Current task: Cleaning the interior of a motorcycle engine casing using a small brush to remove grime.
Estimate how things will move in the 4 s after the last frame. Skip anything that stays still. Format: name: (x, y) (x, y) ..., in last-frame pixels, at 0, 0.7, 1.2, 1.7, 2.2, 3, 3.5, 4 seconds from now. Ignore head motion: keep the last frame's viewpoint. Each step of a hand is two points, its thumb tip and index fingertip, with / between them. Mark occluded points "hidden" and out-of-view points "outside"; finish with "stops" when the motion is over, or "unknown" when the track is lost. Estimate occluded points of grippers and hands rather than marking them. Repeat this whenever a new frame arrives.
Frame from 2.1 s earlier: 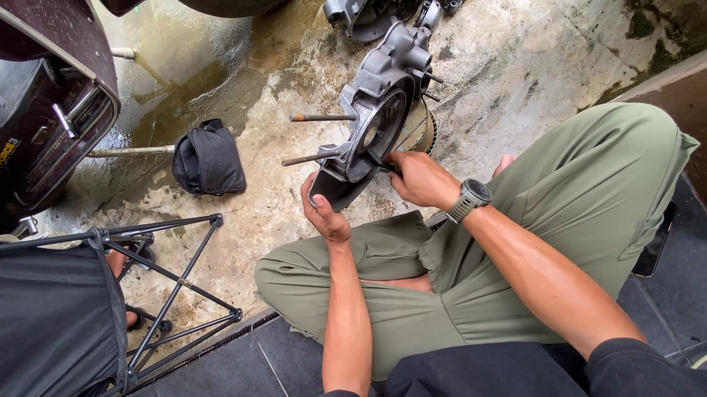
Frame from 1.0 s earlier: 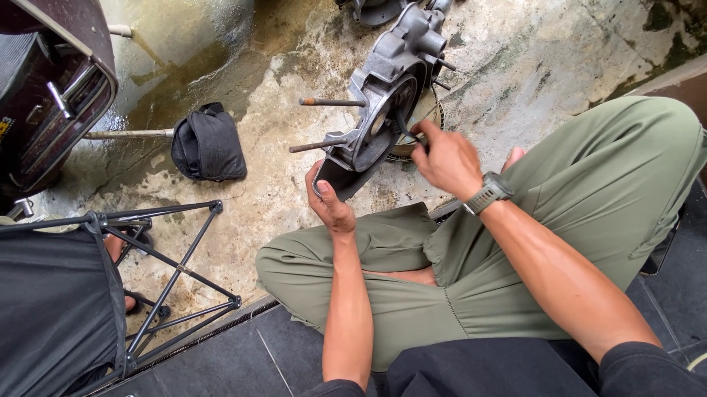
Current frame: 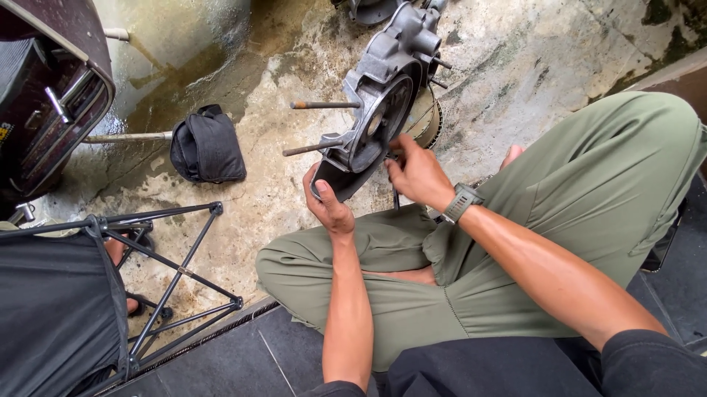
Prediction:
left hand: (315, 180)/(321, 159) (319, 182)/(325, 163) (344, 175)/(328, 163) (353, 173)/(331, 164) stops

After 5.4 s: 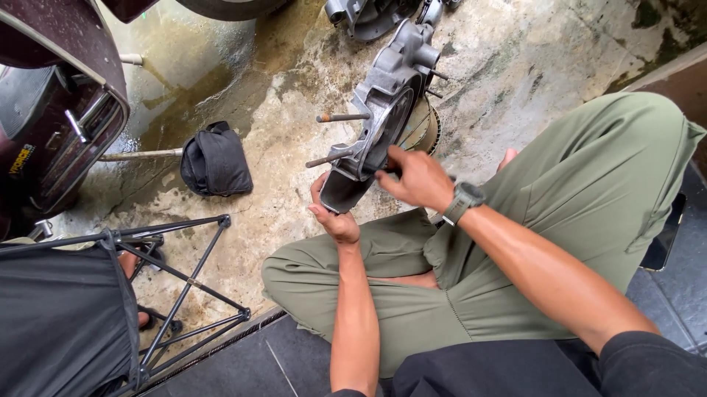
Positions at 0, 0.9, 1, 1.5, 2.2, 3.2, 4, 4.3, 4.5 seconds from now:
small dark-handled brush: (400, 173) (406, 176) (417, 165) (403, 165) (413, 158) (400, 169) (399, 176) (399, 177) (402, 169)
left hand: (308, 206)/(329, 171) (306, 208)/(323, 177) (305, 209)/(320, 179) (308, 210)/(318, 181) (304, 209)/(317, 179) (307, 206)/(319, 177) (308, 203)/(324, 173) (308, 204)/(322, 174) (311, 206)/(319, 176)

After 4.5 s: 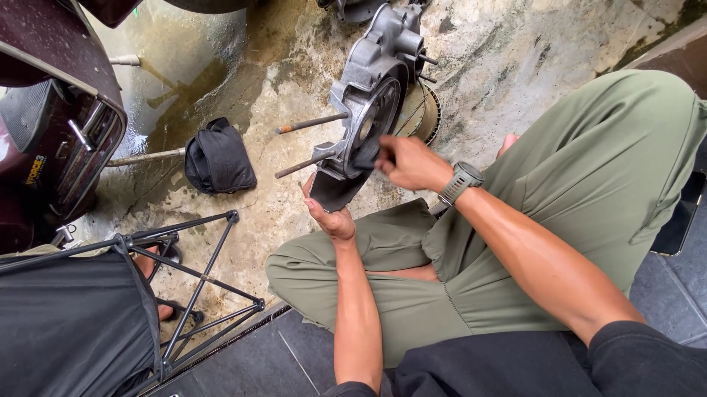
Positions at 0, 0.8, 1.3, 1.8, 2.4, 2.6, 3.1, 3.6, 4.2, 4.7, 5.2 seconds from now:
small dark-handled brush: (395, 161) (415, 150) (411, 155) (394, 171) (397, 165) (396, 169) (412, 147) (401, 158) (407, 149) (400, 164) (408, 146)

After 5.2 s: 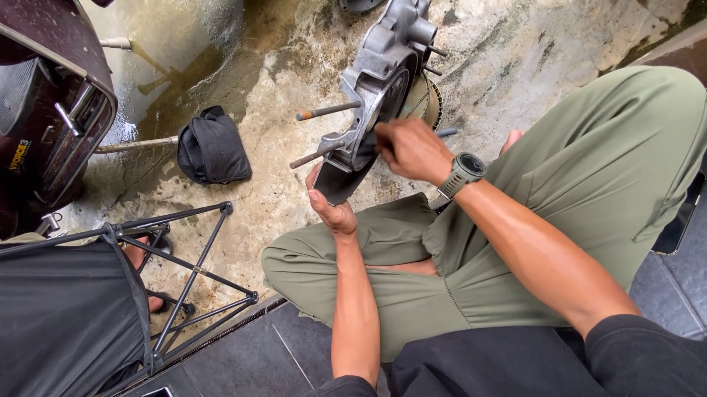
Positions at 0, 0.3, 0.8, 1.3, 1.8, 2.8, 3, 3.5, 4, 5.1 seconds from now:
small dark-handled brush: (409, 140) (405, 143) (412, 129) (410, 130) (405, 148) (413, 145) (401, 161) (407, 156) (417, 144) (422, 138)
right hand: (383, 149)/(385, 145) (381, 147)/(383, 147) (385, 141)/(389, 138) (382, 142)/(389, 143) (384, 147)/(385, 148) (387, 154)/(392, 153) (383, 158)/(388, 159) (385, 151)/(390, 154) (394, 145)/(395, 148) (398, 144)/(400, 144)

